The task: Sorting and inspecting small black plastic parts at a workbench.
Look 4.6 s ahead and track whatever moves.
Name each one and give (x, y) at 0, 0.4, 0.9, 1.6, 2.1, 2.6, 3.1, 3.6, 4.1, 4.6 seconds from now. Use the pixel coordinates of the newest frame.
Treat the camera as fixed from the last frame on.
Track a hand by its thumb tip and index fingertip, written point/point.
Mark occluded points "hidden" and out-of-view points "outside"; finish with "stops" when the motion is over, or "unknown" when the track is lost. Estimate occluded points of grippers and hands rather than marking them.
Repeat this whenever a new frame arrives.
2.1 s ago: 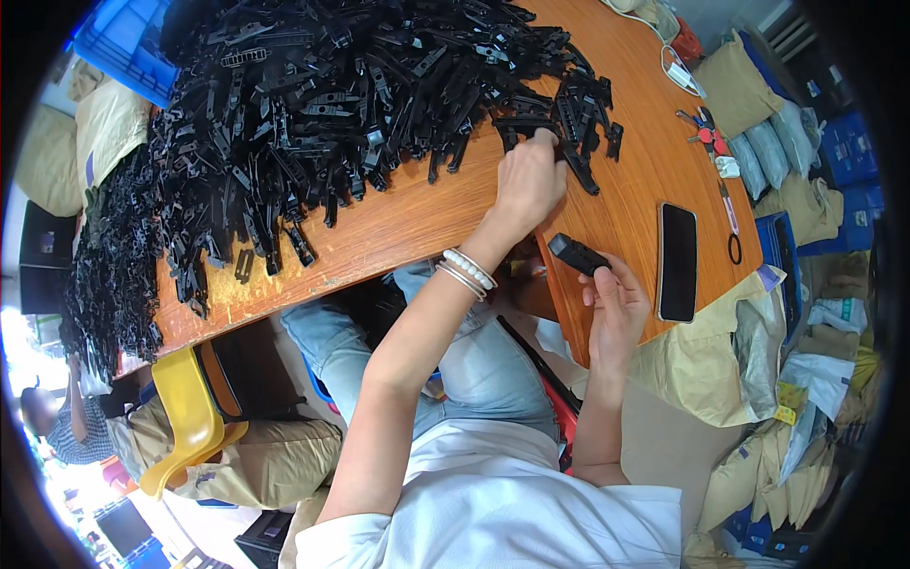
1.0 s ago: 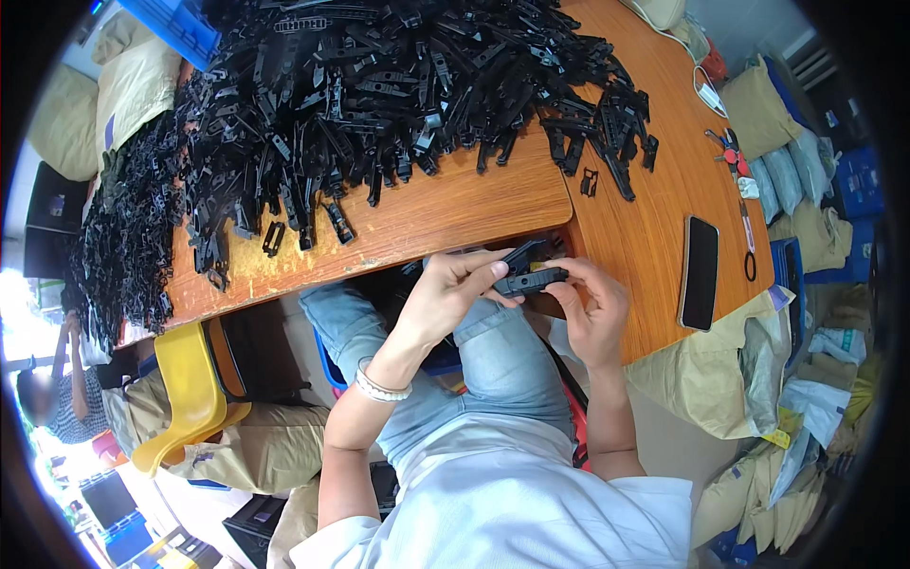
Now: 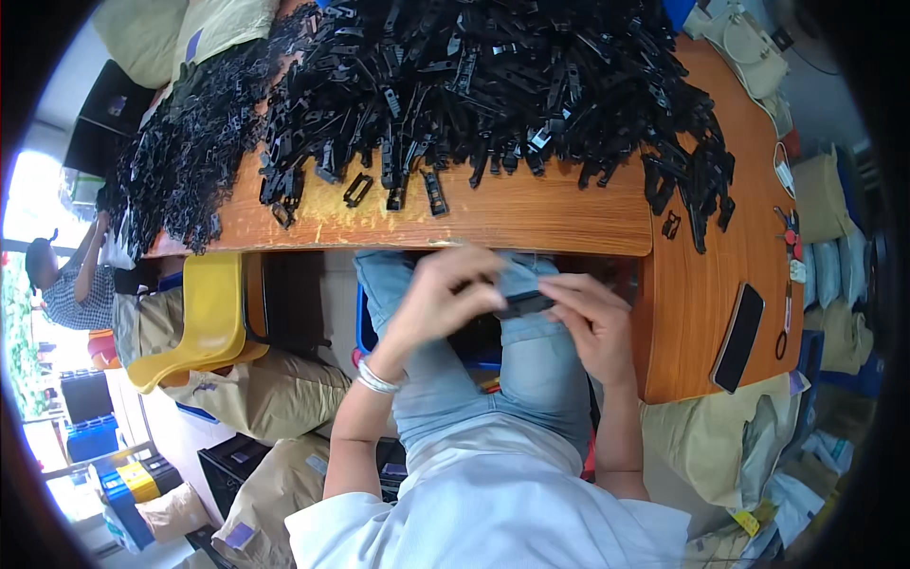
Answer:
black rectangular plastic frame: (358, 189) (345, 182) (533, 257) (563, 281) (684, 286) (654, 275) (543, 262) (543, 263) (577, 259) (615, 278)
small black plastic clip: (671, 225) (671, 225) (617, 241) hidden hidden hidden hidden hidden hidden hidden
black plastic lever: (434, 191) (434, 191) (434, 191) (434, 191) (434, 191) (431, 182) (531, 243) (535, 253) hidden hidden
left hand: (492, 292)/(495, 260) (346, 194)/(341, 190) (519, 276)/(525, 242) (556, 289)/(565, 263) (651, 204)/(654, 196) (464, 194)/(457, 194) (504, 240)/(507, 253) (527, 250)/(524, 281) (564, 228)/(563, 252) (652, 184)/(652, 177)
right hand: (557, 306)/(549, 282) (622, 288)/(611, 278) (629, 249)/(634, 242) (567, 297)/(575, 276) (691, 295)/(680, 281) (666, 285)/(659, 275) (562, 264)/(561, 260) (554, 271)/(561, 272) (597, 269)/(590, 256) (630, 287)/(625, 277)

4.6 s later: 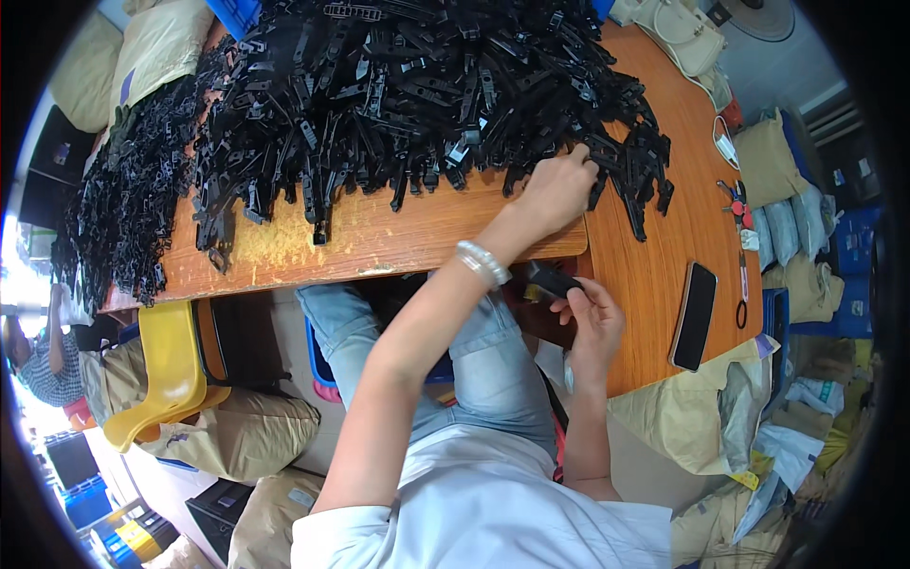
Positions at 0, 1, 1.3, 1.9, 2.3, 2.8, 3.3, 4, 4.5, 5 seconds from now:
black rectangular plastic frame: (555, 282) (518, 279) (509, 283) (471, 298) hidden hidden hidden hidden hidden hidden
black plastic cover strip: hidden (506, 266) (505, 261) (468, 287) hidden hidden hidden hidden hidden hidden
black rectangular plastic frame: hidden hidden hidden hidden hidden (261, 238) (352, 258) (429, 280) (439, 304) (442, 267)
left hand: (587, 179)/(586, 173) (482, 293)/(517, 255) (488, 299)/(498, 240) (467, 324)/(466, 278) (261, 226)/(256, 211) (278, 233)/(270, 242) (348, 260)/(339, 242) (421, 275)/(441, 249) (406, 271)/(419, 280) (334, 171)/(319, 164)
right hand: (572, 288)/(567, 278) (541, 278)/(535, 262) (529, 282)/(529, 263) (490, 299)/(493, 275) (471, 311)/(455, 295) (613, 198)/(607, 190) (615, 157)/(617, 140) (471, 286)/(456, 272) (458, 319)/(450, 304) (463, 269)/(456, 264)

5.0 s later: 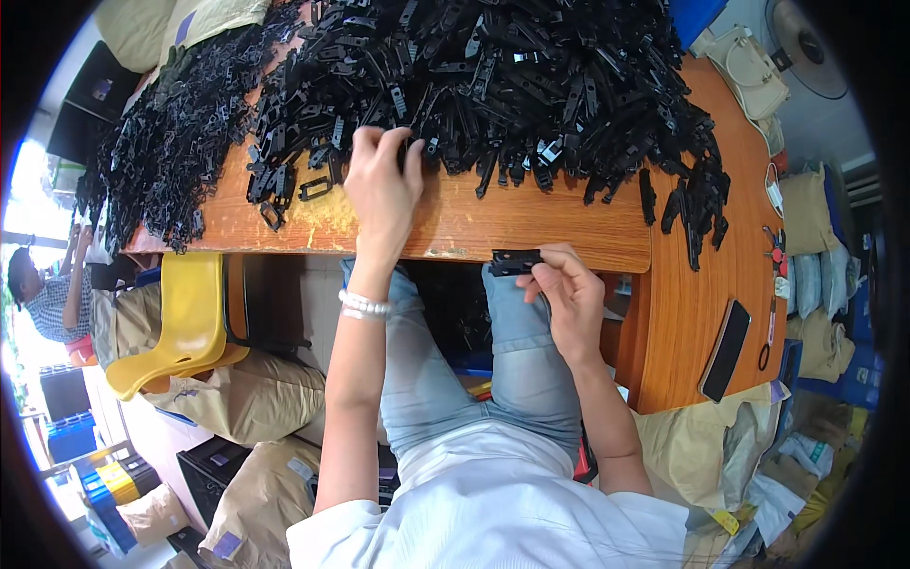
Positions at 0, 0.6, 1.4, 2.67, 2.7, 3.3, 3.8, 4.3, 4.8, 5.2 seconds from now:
black rectangular plastic frame: (516, 262) (505, 239) (538, 244) (506, 261) (506, 261) (493, 281) hidden hidden hidden hidden
black plastic lever: (402, 149) (488, 229) hidden hidden hidden hidden hidden hidden hidden hidden
black plastic cover strip: hidden hidden hidden (504, 239) (504, 237) (488, 269) hidden hidden hidden hidden
black rectangular plastic frame: hidden hidden hidden hidden hidden hidden hidden (346, 184) (462, 247) (471, 247)
black rectangular plastic frame: (316, 188) (316, 188) (316, 188) (316, 188) (316, 188) (316, 188) (311, 188) (324, 182) (341, 174) (341, 174)
left hand: (414, 145)/(400, 134) (461, 220)/(476, 230) (510, 180)/(501, 185) (496, 276)/(503, 236) (496, 277)/(503, 236) (484, 297)/(483, 260) (308, 198)/(306, 192) (345, 204)/(341, 196) (450, 258)/(455, 232) (465, 260)/(470, 233)
right hand: (538, 267)/(528, 261) (526, 246)/(525, 239) (557, 257)/(553, 242) (522, 270)/(523, 249) (523, 270)/(525, 247) (515, 280)/(509, 255) (531, 284)/(518, 274) (651, 242)/(643, 240) (626, 231)/(622, 225) (631, 225)/(626, 216)

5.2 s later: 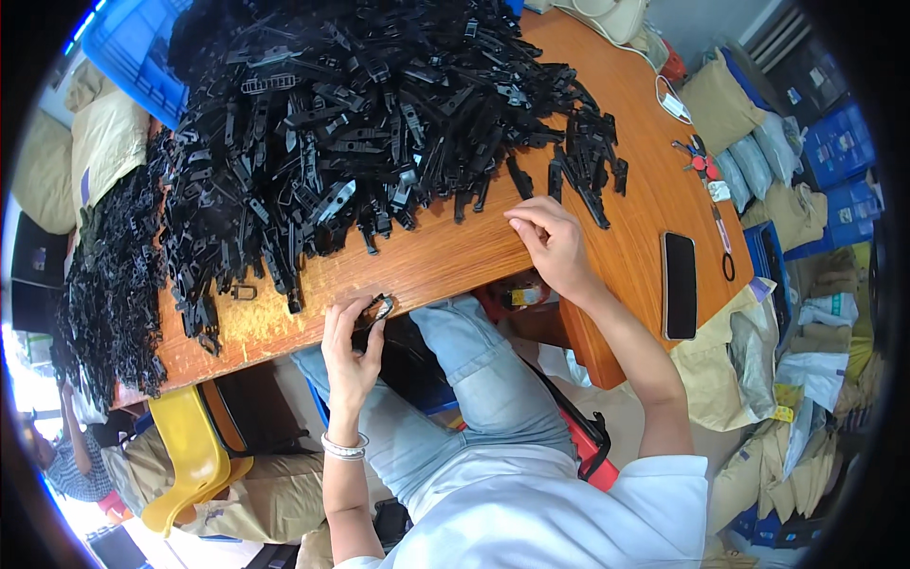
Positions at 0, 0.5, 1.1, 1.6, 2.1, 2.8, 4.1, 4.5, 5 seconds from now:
black rectangular plastic frame: (375, 310) (435, 301) (588, 277) (573, 243) (492, 240) (408, 252) (372, 250) stops
bunch of black plastic strips: (589, 156) (589, 156) (579, 165) (543, 163) (549, 167) (553, 169) hidden hidden hidden
handful of small black clips: hidden hidden hidden hidden hidden hidden hidden (702, 361) (744, 366)
left hand: (376, 323)/(368, 299) (438, 313)/(433, 287) (579, 287)/(589, 256) (559, 256)/(571, 234) (490, 257)/(494, 231) (408, 266)/(404, 253) (366, 253)/(353, 241) stops
right hand: (519, 220)/(511, 214) (607, 149)/(605, 141) (591, 112)/(586, 105) (565, 120)/(562, 106) (610, 121)/(600, 113) (617, 170)/(620, 158) (671, 384)/(700, 363) (683, 365)/(715, 357) (729, 361)/(745, 362)

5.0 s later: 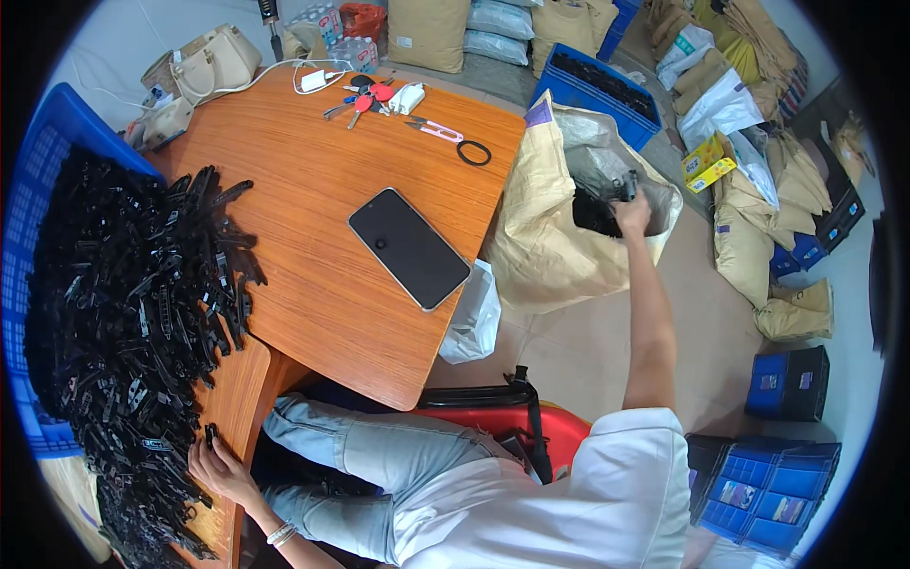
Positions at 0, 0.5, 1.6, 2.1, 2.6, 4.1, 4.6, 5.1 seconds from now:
black rectangular plastic frame: (210, 435) (214, 434) (219, 434) (218, 432) (223, 433) (242, 451) (248, 478) (250, 487)
handful of small black clips: (627, 189) (620, 129) (288, 223) (295, 212) stops
small black plastic clip: hidden hidden hidden (252, 373) (233, 390) hidden hidden hidden
black plastic lever: hidden hidden hidden hidden hidden (213, 493) (240, 482) (246, 489)
left hand: (210, 441)/(201, 440) (215, 441)/(206, 441) (220, 439)/(209, 438) (221, 435)/(206, 436) (233, 435)/(214, 435) (219, 494)/(219, 500) (234, 495)/(250, 489) (249, 483)/(256, 484)
right hand: (607, 202)/(626, 185) (599, 144)/(607, 120) (285, 218)/(287, 205) (251, 357)/(243, 355) (243, 388)/(240, 382) (248, 454)/(247, 447) (246, 471)/(249, 467) (259, 480)/(254, 465)

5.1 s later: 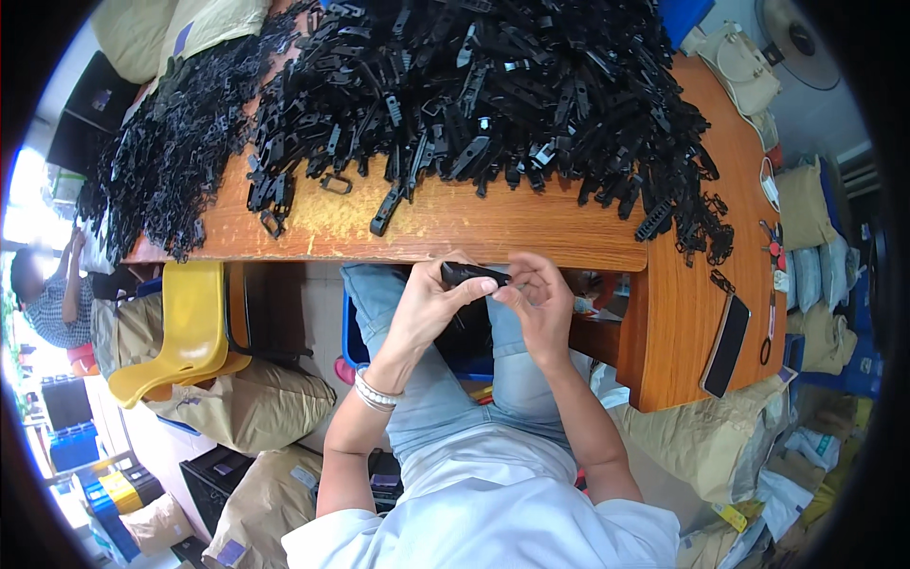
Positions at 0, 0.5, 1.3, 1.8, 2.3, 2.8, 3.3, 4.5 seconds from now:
black rectangular plastic frame: (475, 276) (643, 287) (596, 290) (538, 303) hidden hidden hidden hidden
black rectangular plastic frame: (336, 184) (336, 184) (336, 184) (336, 184) (337, 184) (381, 202) (515, 275) (615, 291)
black plastic cover strip: hidden (633, 191) (603, 274) (536, 291) hidden hidden hidden hidden
left hand: (496, 280)/(487, 283) (631, 221)/(626, 202) (586, 307)/(601, 267) (523, 322)/(529, 290) (328, 196)/(332, 184) (379, 217)/(377, 198) (507, 288)/(517, 260) (565, 183)/(554, 174)
right hand: (497, 286)/(505, 272) (653, 305)/(649, 290) (611, 302)/(620, 281) (552, 307)/(554, 279) (490, 336)/(481, 322) (654, 269)/(661, 259) (687, 266)/(697, 265) (620, 312)/(617, 299)

